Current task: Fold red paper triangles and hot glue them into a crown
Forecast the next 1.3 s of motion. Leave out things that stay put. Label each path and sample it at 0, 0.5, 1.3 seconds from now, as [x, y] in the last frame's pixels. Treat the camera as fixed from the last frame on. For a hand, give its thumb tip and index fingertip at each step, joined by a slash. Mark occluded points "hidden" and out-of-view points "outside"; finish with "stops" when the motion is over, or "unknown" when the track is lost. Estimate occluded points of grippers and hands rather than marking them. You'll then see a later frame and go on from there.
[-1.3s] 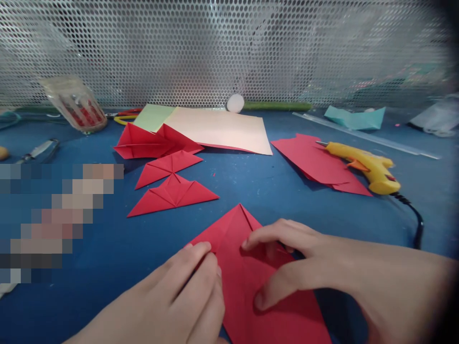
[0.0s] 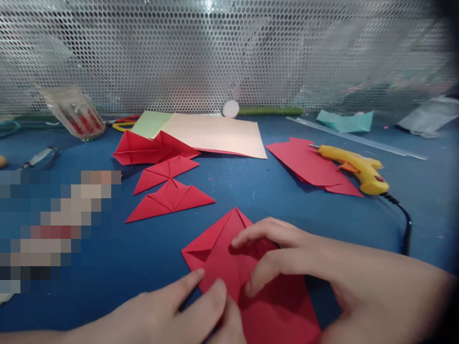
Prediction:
partly folded red paper sheet: [242, 277] [241, 269] [230, 247]
left hand: [209, 323]/[231, 324] [210, 294]/[224, 306] [205, 268]/[218, 237]
right hand: outside/[248, 300] outside/[242, 256] [263, 259]/[267, 268]

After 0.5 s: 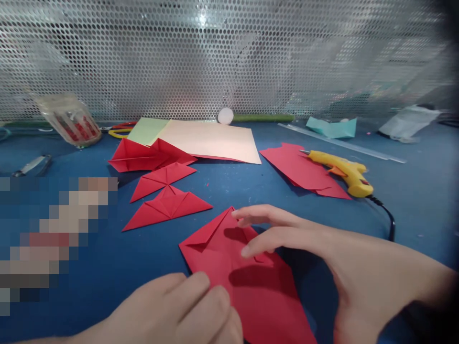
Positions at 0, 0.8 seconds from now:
partly folded red paper sheet: [240, 274] [228, 253]
left hand: [210, 300]/[224, 312] [205, 275]/[217, 242]
right hand: outside/[241, 261] [261, 264]/[265, 272]

